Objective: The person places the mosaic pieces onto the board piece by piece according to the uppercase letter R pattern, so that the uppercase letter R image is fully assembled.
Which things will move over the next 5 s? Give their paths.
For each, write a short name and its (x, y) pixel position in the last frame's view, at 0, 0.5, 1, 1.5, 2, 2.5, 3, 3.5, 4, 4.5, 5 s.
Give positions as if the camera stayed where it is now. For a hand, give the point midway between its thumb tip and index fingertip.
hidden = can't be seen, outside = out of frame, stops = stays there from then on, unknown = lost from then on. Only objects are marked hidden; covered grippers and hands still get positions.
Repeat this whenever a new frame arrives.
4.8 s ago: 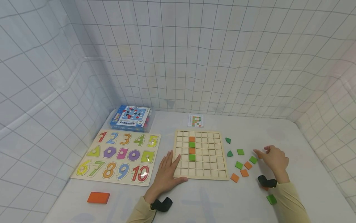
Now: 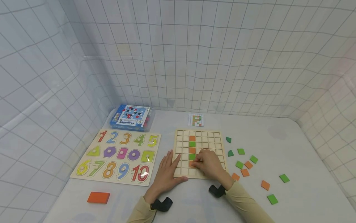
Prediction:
right hand: (187, 165) (187, 164) (197, 153) (220, 141) (237, 139) (238, 144) (236, 148) (236, 151) (236, 152) (236, 151) (233, 147)

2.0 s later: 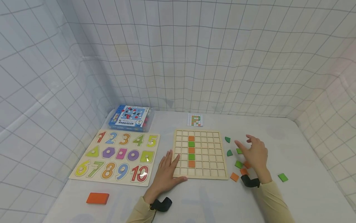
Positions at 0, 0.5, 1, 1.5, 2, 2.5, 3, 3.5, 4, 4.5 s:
light green square tile: (240, 151) (240, 151) (240, 151) (240, 151) (240, 150) (240, 149) (237, 146) (211, 154) (193, 170) (192, 171)
right hand: (235, 139) (237, 144) (235, 148) (235, 151) (235, 151) (235, 151) (232, 147) (205, 156) (187, 169) (186, 171)

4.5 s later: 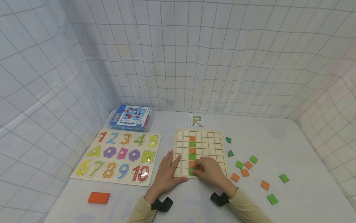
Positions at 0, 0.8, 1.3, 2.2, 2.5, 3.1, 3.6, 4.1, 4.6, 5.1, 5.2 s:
light green square tile: (254, 159) (254, 159) (254, 159) (254, 159) (254, 159) (254, 159) (253, 160) (254, 158) (253, 156) (235, 144) (226, 140)
right hand: (187, 171) (189, 172) (198, 164) (240, 144) (246, 145) (247, 153) (247, 158) (247, 159) (245, 156) (229, 144) (220, 141)

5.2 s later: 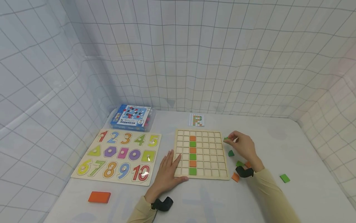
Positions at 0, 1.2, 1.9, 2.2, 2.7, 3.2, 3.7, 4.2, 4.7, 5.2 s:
light green square tile: (226, 139) (199, 138) stops
right hand: (221, 141) (193, 137) (194, 138) (194, 139) (194, 140) (208, 136) (232, 138) (243, 145) (244, 150) (242, 155)

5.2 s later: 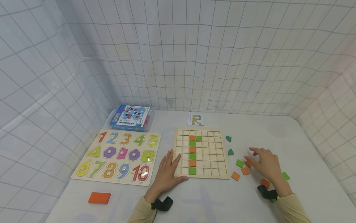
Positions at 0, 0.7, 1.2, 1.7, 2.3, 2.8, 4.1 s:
orange square tile: (248, 164) (248, 164) (248, 163) (249, 163) (237, 146) (212, 136) (205, 139)
right hand: (242, 154) (242, 162) (242, 164) (242, 163) (230, 148) (205, 137) (205, 137)

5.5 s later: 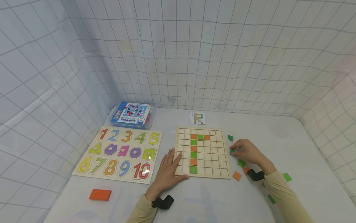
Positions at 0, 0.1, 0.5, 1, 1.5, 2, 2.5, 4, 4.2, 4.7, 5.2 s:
dark green quarter-circle tile: (232, 152) (232, 152) (233, 153) (232, 151) (217, 136) (213, 137) stops
right hand: (225, 152) (226, 152) (228, 154) (226, 151) (210, 138) (207, 137) (208, 139) (235, 157) (235, 160) (235, 164) (233, 163)

